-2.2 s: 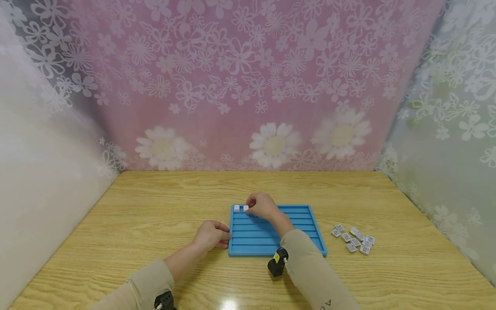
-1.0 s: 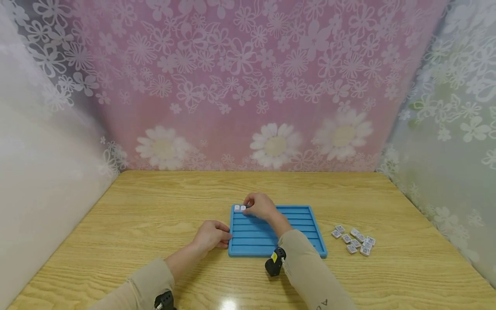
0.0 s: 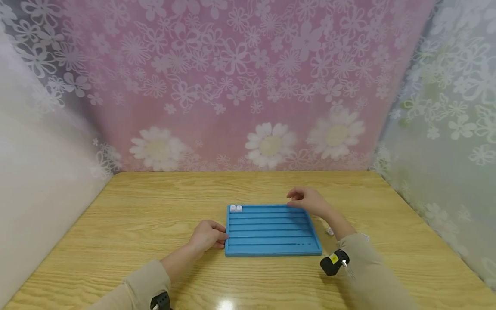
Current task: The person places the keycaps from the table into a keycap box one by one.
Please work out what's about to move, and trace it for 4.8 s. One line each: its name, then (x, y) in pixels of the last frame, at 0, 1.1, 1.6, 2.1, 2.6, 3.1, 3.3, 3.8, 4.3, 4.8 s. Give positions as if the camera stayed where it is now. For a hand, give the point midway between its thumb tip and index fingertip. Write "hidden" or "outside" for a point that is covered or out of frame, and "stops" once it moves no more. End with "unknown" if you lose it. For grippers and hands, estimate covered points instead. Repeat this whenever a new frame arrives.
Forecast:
white keycap: (335, 226) (335, 226) (334, 226) (335, 222) (334, 215) (321, 208) (314, 209) (302, 210) (294, 213) (285, 213)
right hand: (293, 199) (336, 223) (334, 227) (336, 222) (335, 217) (322, 209) (316, 209) (304, 209) (295, 213) (286, 214)

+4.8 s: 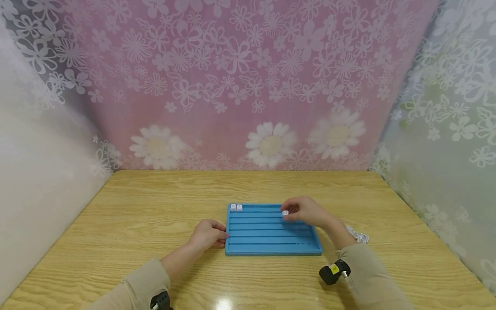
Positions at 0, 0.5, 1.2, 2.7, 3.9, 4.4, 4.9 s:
white keycap: (285, 213) (278, 214) (269, 215) (254, 204) (248, 206) stops
right hand: (287, 214) (279, 217) (268, 219) (257, 205) (253, 207) stops

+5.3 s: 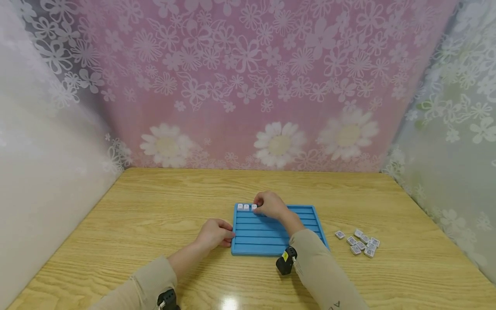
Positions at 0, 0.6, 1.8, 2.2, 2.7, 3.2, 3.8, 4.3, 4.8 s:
white keycap: (339, 234) (339, 234) (339, 234) (339, 234) (339, 234) (339, 234) (339, 229) (334, 219) (328, 217)
right hand: (259, 208) (257, 208) (286, 202) (311, 206) (332, 221) (339, 233) (338, 231) (335, 219) (329, 216)

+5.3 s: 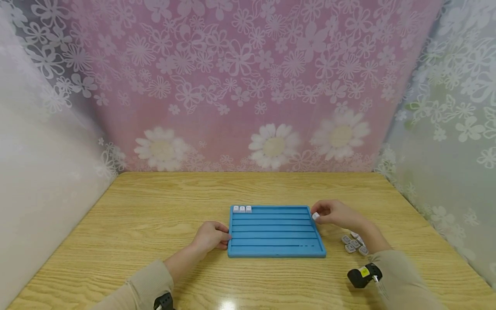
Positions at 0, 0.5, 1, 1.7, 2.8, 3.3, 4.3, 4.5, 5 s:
white keycap: (315, 216) (306, 216) (298, 214) (287, 213) (274, 209) (267, 205) (258, 205) (258, 206) (257, 209)
right hand: (317, 216) (308, 216) (299, 214) (288, 214) (276, 209) (270, 206) (262, 205) stops

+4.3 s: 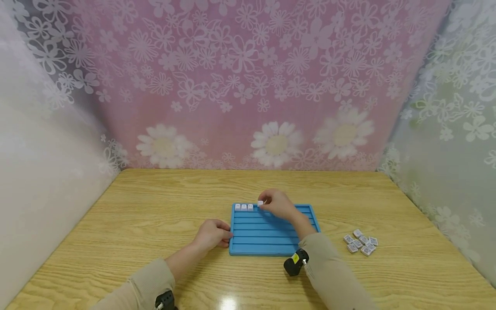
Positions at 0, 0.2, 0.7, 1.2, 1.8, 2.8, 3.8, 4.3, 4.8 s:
right hand: (264, 204) (264, 205) (262, 207) (263, 208) (263, 208) (261, 208) (302, 199) (338, 206) (355, 222)

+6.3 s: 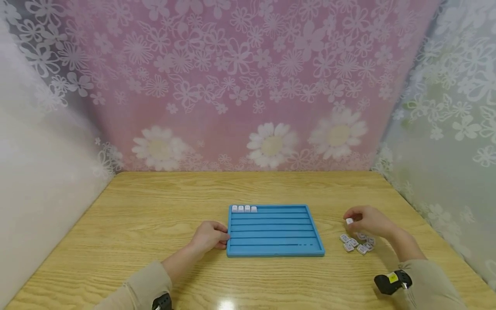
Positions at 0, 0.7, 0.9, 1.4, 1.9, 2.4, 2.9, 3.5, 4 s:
white keycap: (350, 221) (326, 208) (315, 208) (293, 202) (274, 199) (264, 205) (262, 207) stops
right hand: (349, 223) (328, 209) (317, 208) (296, 201) (278, 200) (268, 205) (266, 208) stops

